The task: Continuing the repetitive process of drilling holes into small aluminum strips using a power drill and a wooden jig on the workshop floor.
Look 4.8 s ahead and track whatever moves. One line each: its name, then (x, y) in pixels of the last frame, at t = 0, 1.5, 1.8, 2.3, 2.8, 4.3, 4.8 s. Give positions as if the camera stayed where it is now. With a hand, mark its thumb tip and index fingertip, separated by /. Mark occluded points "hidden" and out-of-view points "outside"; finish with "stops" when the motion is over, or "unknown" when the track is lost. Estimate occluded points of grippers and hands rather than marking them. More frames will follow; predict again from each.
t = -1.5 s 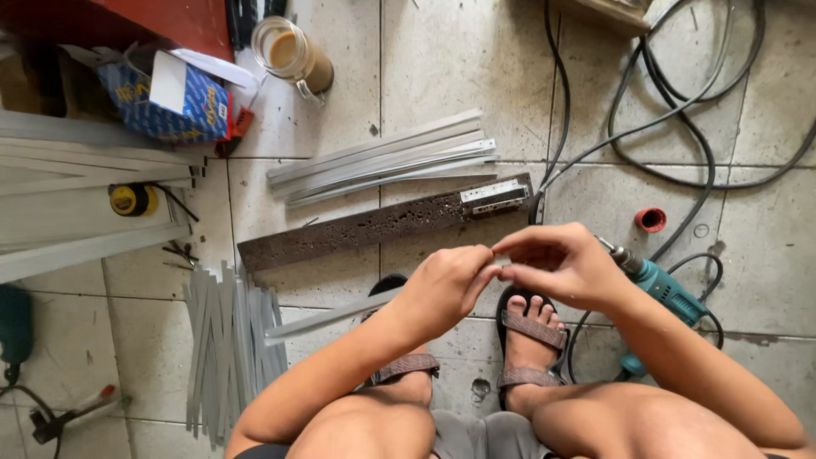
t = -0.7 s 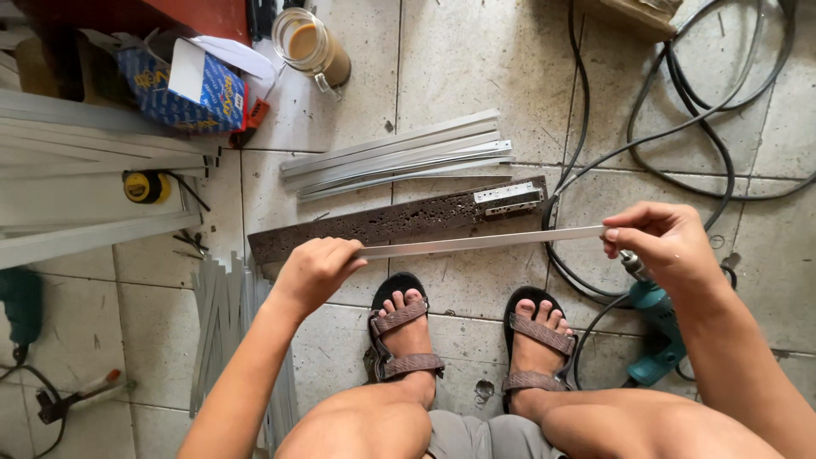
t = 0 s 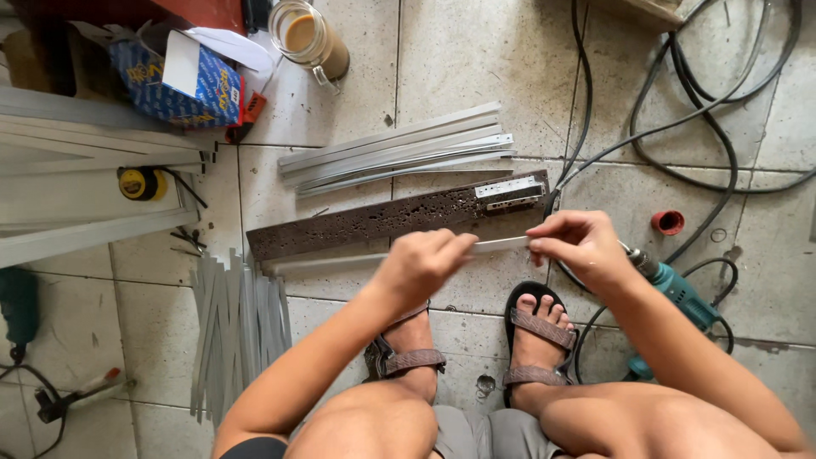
aluminum strip: (389, 256) (394, 267) (434, 235) (432, 215) (436, 213) (411, 218) (412, 218)
left hand: (470, 254)/(469, 244) (484, 259)/(484, 251) (434, 241)/(431, 235) (427, 220)/(422, 218) (428, 215)/(426, 217) (473, 204)/(462, 211) (476, 204)/(468, 210)
right hand: (531, 246)/(532, 234) (518, 242)/(518, 231) (550, 208)/(552, 199) (585, 191)/(581, 185) (564, 195)/(562, 183) (672, 257)/(681, 244) (678, 336)/(688, 331)

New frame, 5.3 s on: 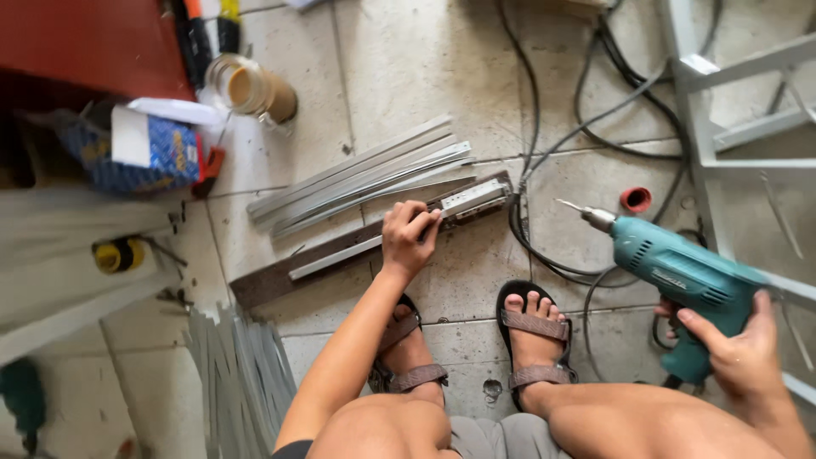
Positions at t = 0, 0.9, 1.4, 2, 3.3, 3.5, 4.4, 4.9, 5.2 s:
teal power drill: (682, 275) (562, 244) (534, 219) (499, 189) (503, 198) (510, 198) (531, 205) (535, 208) (537, 206)
right hand: (682, 309)/(716, 284) (636, 271)/(621, 195) (620, 252)/(570, 166) (603, 249)/(558, 188) (603, 248)/(552, 197) (606, 252)/(548, 197) (605, 242)/(544, 194) (604, 238)/(534, 199) (595, 239)/(536, 193)

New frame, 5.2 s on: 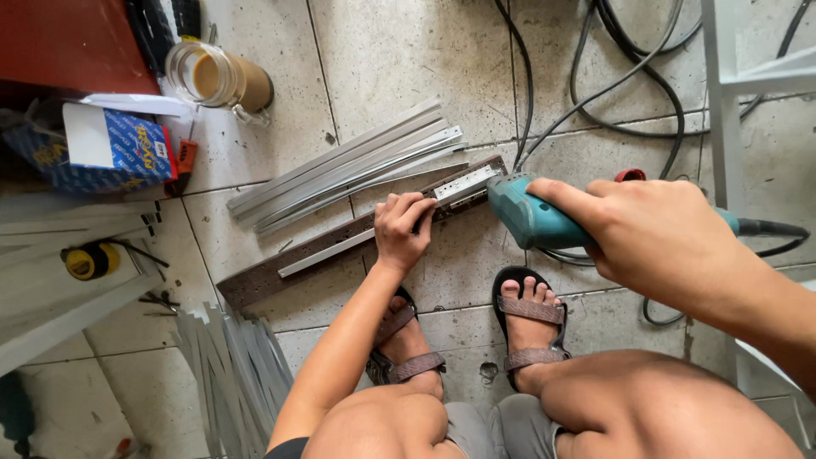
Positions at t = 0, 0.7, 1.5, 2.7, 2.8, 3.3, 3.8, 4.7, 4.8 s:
aluminum strip: (374, 233) (373, 237) (376, 251) (439, 285) (448, 276) (343, 198) (355, 173) hidden hidden
teal power drill: (546, 214) (547, 240) (641, 266) (636, 272) stops
left hand: (431, 209)/(434, 206) (432, 210)/(433, 207) (431, 225)/(429, 224) (456, 292)/(449, 259) (444, 289)/(444, 276) (327, 212)/(312, 225) (325, 187)/(320, 186) (273, 356)/(249, 356) (270, 359)/(254, 362)
right hand: (600, 238)/(538, 190) (617, 279)/(555, 206) (643, 294)/(627, 288) (535, 225)/(538, 222) (555, 210)/(560, 211) (543, 215)/(537, 189) (540, 236)/(531, 228) (483, 329)/(492, 329) (485, 323)/(488, 323)

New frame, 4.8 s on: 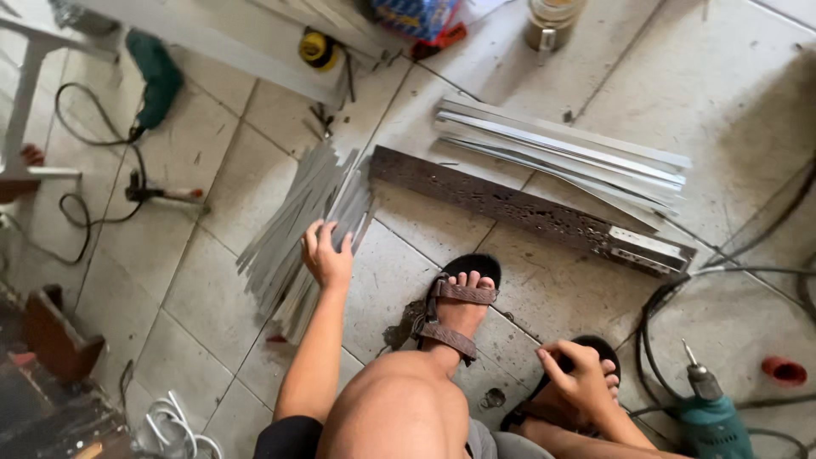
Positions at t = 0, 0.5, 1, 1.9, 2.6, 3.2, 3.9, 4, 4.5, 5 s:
thin stack of aluminum strips: hidden (329, 227) (410, 225) (612, 313) (583, 296) (612, 310) (588, 312) (564, 307) (617, 320) (645, 311)
left hand: (348, 234)/(337, 226) (339, 242)/(337, 235) (401, 239)/(407, 246) (577, 313)/(570, 326) (582, 318)/(586, 297) (337, 235)/(339, 232) (419, 217)/(427, 208) (532, 241)/(557, 232) (614, 304)/(638, 321) (624, 309)/(651, 325)
right hand: (541, 353)/(541, 356) (545, 344)/(547, 351) (556, 333)/(557, 338) (665, 328)/(726, 311) (640, 298)/(659, 286) (797, 339)/(781, 333) (729, 314)/(741, 312) (675, 314)/(696, 307) (698, 318)/(725, 309) (722, 307)/(738, 284)

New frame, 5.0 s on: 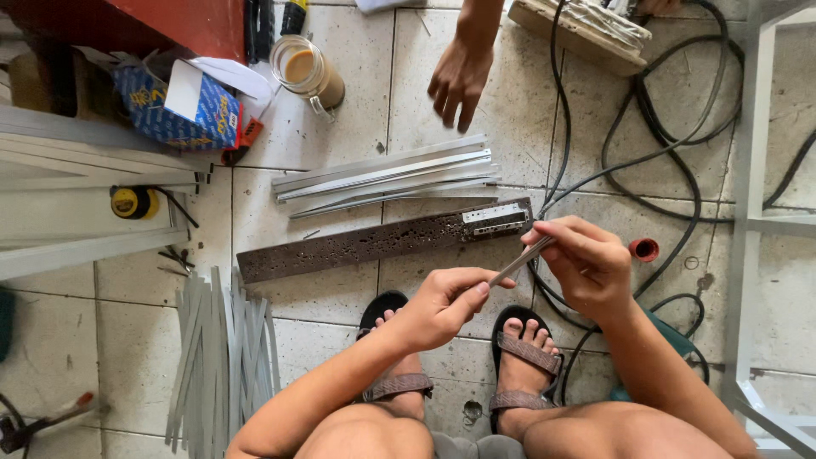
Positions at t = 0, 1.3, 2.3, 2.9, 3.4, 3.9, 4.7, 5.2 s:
thin stack of aluminum strips: (495, 279) (493, 280) (494, 233) (377, 285) (409, 249) (415, 239) (404, 243) (406, 241)
left hand: (482, 285)/(507, 287) (489, 279)/(498, 293) (335, 250)/(327, 241) (460, 274)/(461, 262) (439, 247)/(435, 248) (437, 233)/(433, 238) (444, 232)/(440, 236) (452, 236)/(450, 224)
right hand: (539, 247)/(536, 225) (506, 275)/(504, 271) (668, 210)/(661, 200) (505, 258)/(504, 247) (518, 230)/(517, 220) (545, 224)/(540, 215) (516, 211)/(513, 214) (511, 206)/(510, 211)

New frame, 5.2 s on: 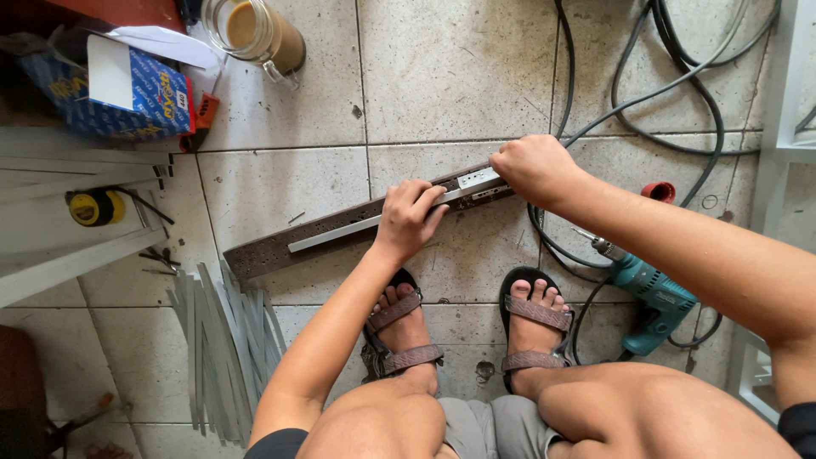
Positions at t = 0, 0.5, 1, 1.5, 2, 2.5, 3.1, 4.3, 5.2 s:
teal power drill: (654, 292) (654, 292) (654, 292) (668, 278) (732, 303) (772, 292) (780, 303) (597, 214) (534, 194)
left hand: (446, 204)/(443, 191) (457, 190)/(449, 200) stops
right hand: (509, 162)/(508, 168) (512, 161)/(508, 168) (708, 299)/(744, 292) (660, 311)/(657, 307) (699, 332)/(715, 329) (743, 331)/(803, 332) (746, 354)/(806, 330) (677, 272)/(648, 186) (648, 269)/(596, 190)

